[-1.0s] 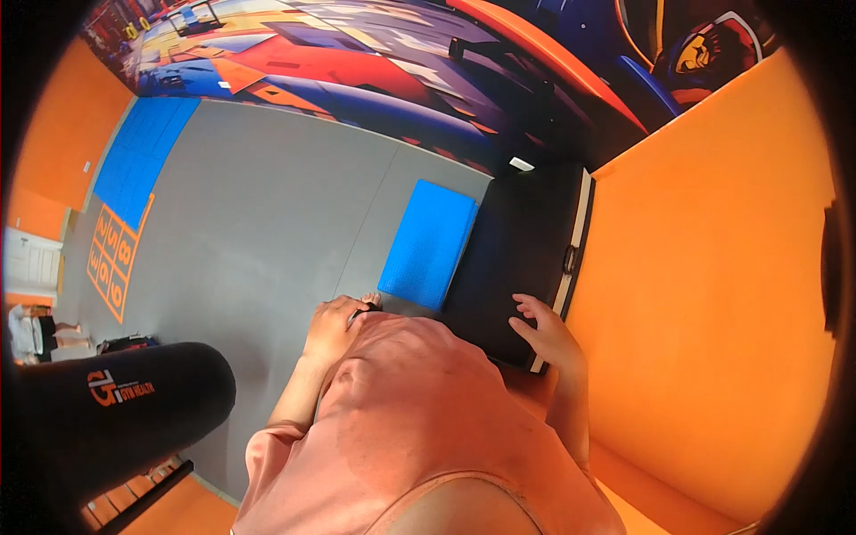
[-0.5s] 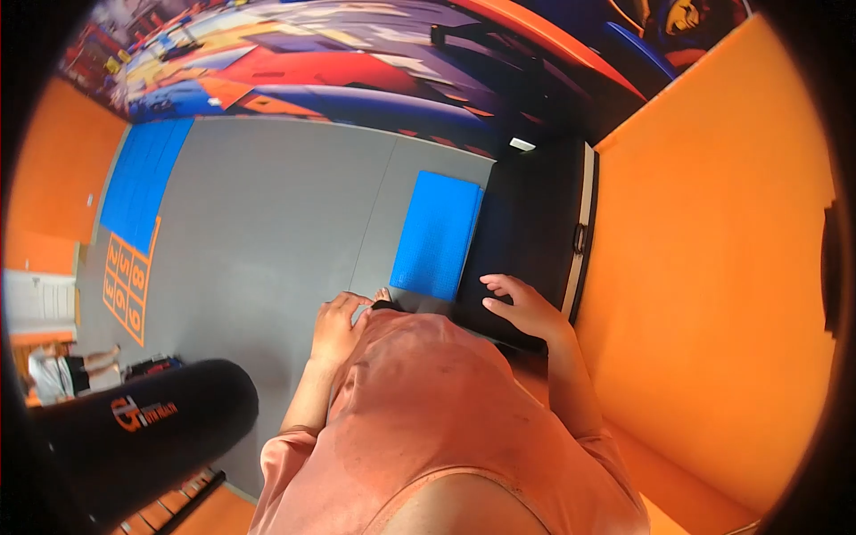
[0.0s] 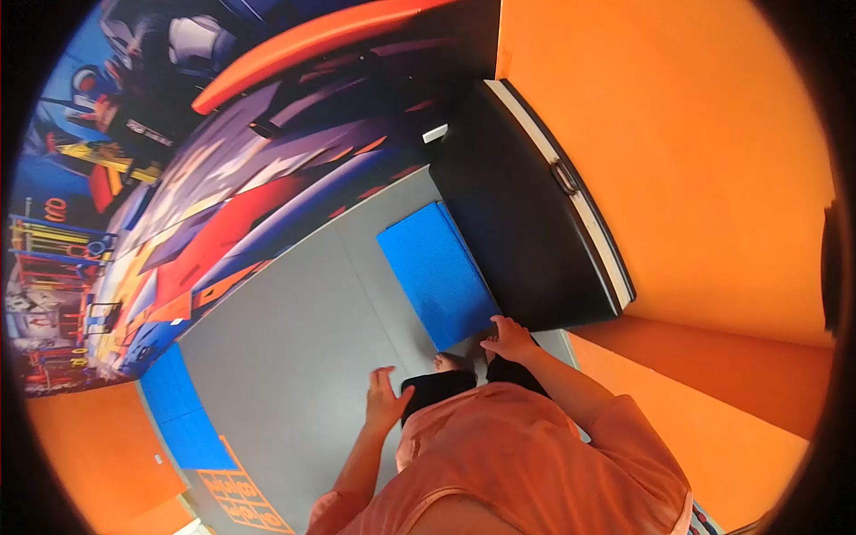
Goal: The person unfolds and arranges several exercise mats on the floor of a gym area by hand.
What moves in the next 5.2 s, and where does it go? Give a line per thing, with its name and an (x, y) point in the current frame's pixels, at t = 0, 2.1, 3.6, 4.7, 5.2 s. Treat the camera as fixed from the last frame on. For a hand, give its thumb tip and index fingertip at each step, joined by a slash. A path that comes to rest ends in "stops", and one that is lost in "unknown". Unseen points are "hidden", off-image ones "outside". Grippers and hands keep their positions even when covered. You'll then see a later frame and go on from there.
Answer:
blue folding exercise mat: (436, 274) (445, 291) (438, 434) (258, 520) (186, 510)
left hand: (415, 384)/(398, 367) (417, 321)/(412, 313) (381, 504)/(364, 499) outside outside
right hand: (482, 342)/(492, 319) (475, 292)/(475, 281) (488, 370)/(481, 355) (291, 494)/(302, 477) (192, 483)/(191, 468)

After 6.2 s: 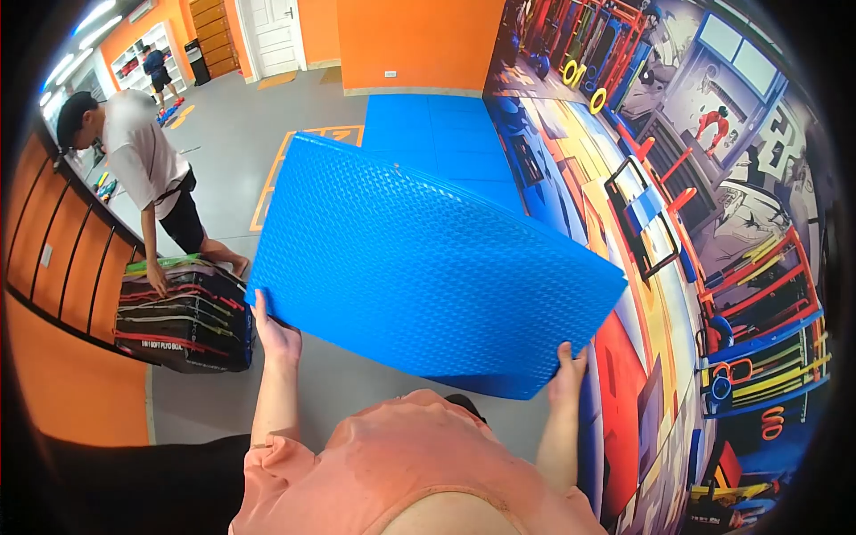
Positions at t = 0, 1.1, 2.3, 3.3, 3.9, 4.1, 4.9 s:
blue folding exercise mat: (428, 267) (418, 184) (319, 120) (287, 81) (291, 64) (290, 48) (271, 29)
left hand: (257, 291)/(264, 281) (343, 241)/(328, 240) (260, 144)/(260, 148) (245, 97)/(244, 100) (255, 71)/(253, 73) (254, 57)/(253, 58) (255, 33)/(254, 33)
right hand: (565, 344)/(576, 327) (491, 159)/(498, 150) (382, 112)/(385, 118) (334, 71)/(339, 75) (330, 61)/(331, 65) (327, 45)/(331, 49) (277, 37)/(278, 40)

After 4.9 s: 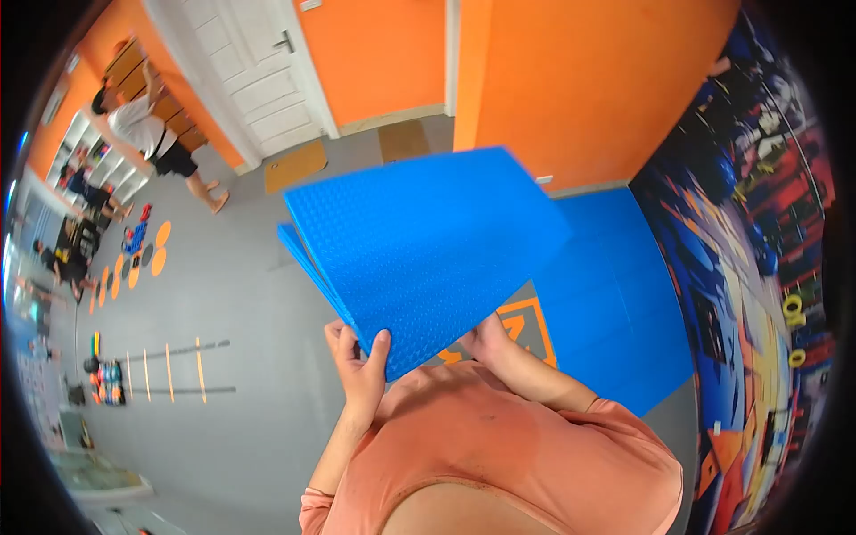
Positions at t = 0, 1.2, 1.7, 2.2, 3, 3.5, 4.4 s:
blue folding exercise mat: (417, 247) (495, 144) (471, 154) (470, 186) (518, 269) (427, 334) (415, 225)
left hand: (382, 335)/(373, 331) (476, 163)/(470, 162) (434, 123)/(427, 134) (448, 185)/(457, 197) (361, 113)/(370, 115) (319, 111)/(331, 106) (311, 58)/(327, 59)
right hand: (466, 293)/(454, 285) (498, 171)/(486, 173) (480, 193)/(476, 193) (466, 224)/(465, 232) outside outside (510, 350)/(510, 347)

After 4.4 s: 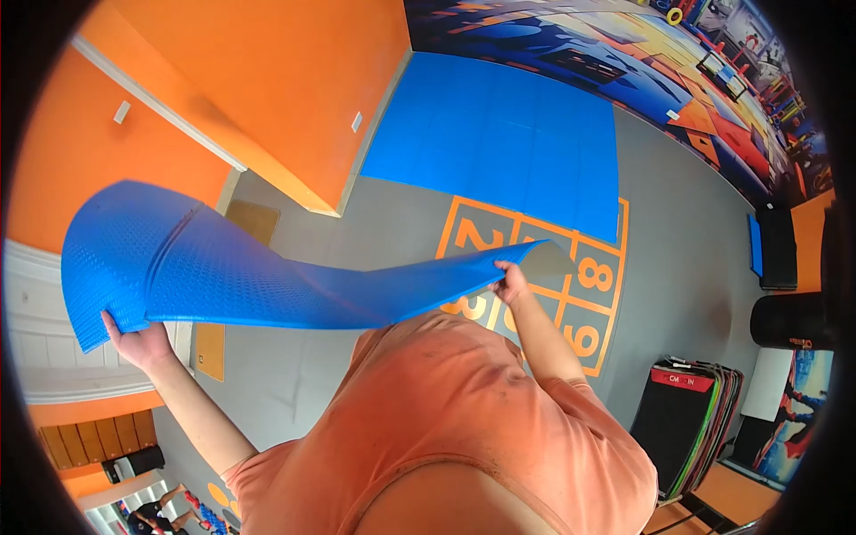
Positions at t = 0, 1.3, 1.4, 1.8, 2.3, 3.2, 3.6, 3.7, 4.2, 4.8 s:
blue folding exercise mat: (328, 294) (466, 228) (453, 235) (392, 285) (393, 299) (492, 233) (498, 211) (488, 214) (582, 179) (582, 179)
left hand: (106, 308)/(116, 285) (243, 206)/(259, 199) (231, 211)/(247, 202) (172, 226)/(189, 214) (168, 230)/(186, 219) (215, 143)/(233, 131) (256, 180)/(274, 175) (272, 198)/(287, 197) (283, 266)/(287, 281) (367, 222)/(363, 229)
right hand: (497, 262)/(494, 260) (623, 304)/(620, 295) (614, 319)/(610, 312) (572, 340)/(566, 340) (588, 355)/(582, 354) (730, 305)/(739, 301) (686, 319)/(693, 317) (658, 327)/(661, 327) (574, 356)/(572, 359) (588, 295)/(584, 296)

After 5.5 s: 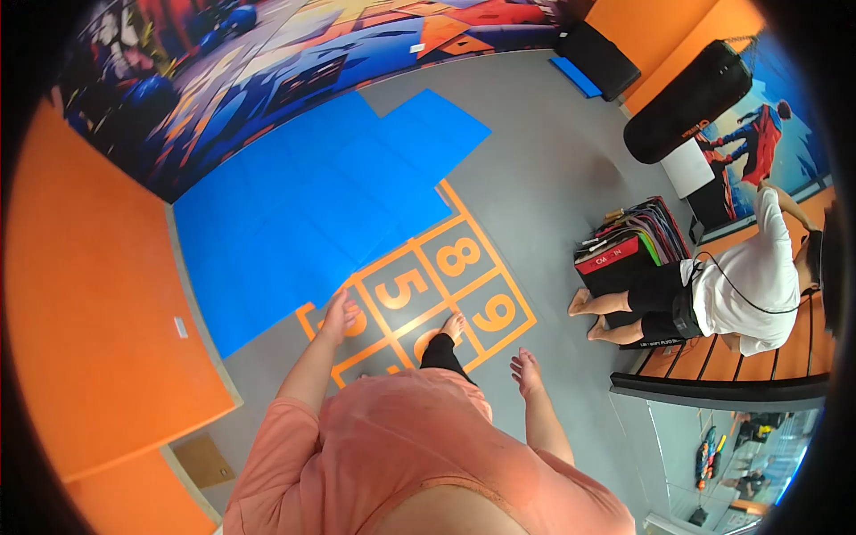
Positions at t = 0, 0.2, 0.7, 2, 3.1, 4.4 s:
left hand: (341, 291)/(346, 293) (389, 302)/(377, 290) (426, 276)/(420, 279) (521, 141)/(513, 154) (522, 54)/(523, 64) (487, 152)/(492, 156)
right hand: (520, 351)/(520, 350) (539, 306)/(543, 297) (565, 211)/(563, 207) (543, 38)/(537, 30) (472, 14)/(455, 12) (430, 114)/(424, 109)

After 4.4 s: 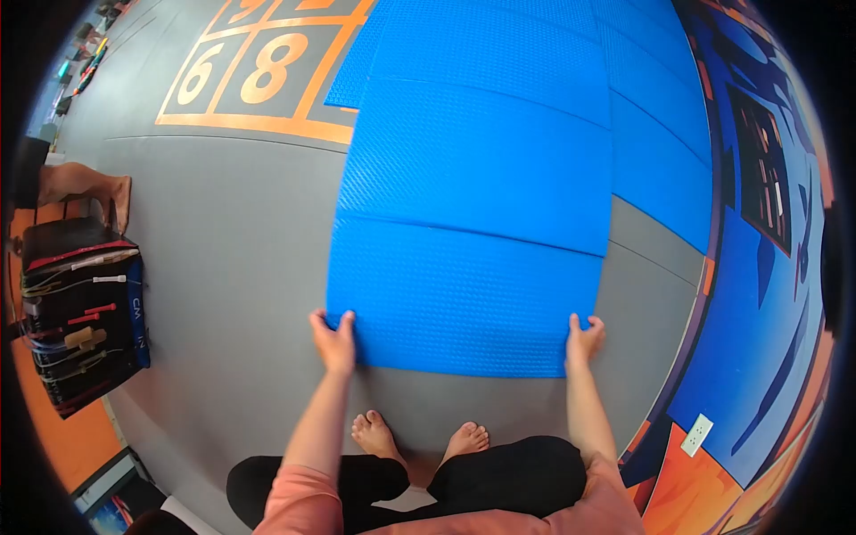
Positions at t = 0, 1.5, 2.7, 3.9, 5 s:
blue folding exercise mat: (481, 114) (350, 47) (303, 46) (297, 12) (304, 6)
left hand: (347, 314)/(326, 312) (249, 277)/(262, 270) (231, 266)/(241, 263) (296, 131)/(260, 137) (301, 105)/(272, 95)
right hand: (573, 319)/(592, 320) (472, 196)/(513, 181) (472, 194)/(514, 178) (488, 151)/(527, 156) (488, 154)/(526, 158)

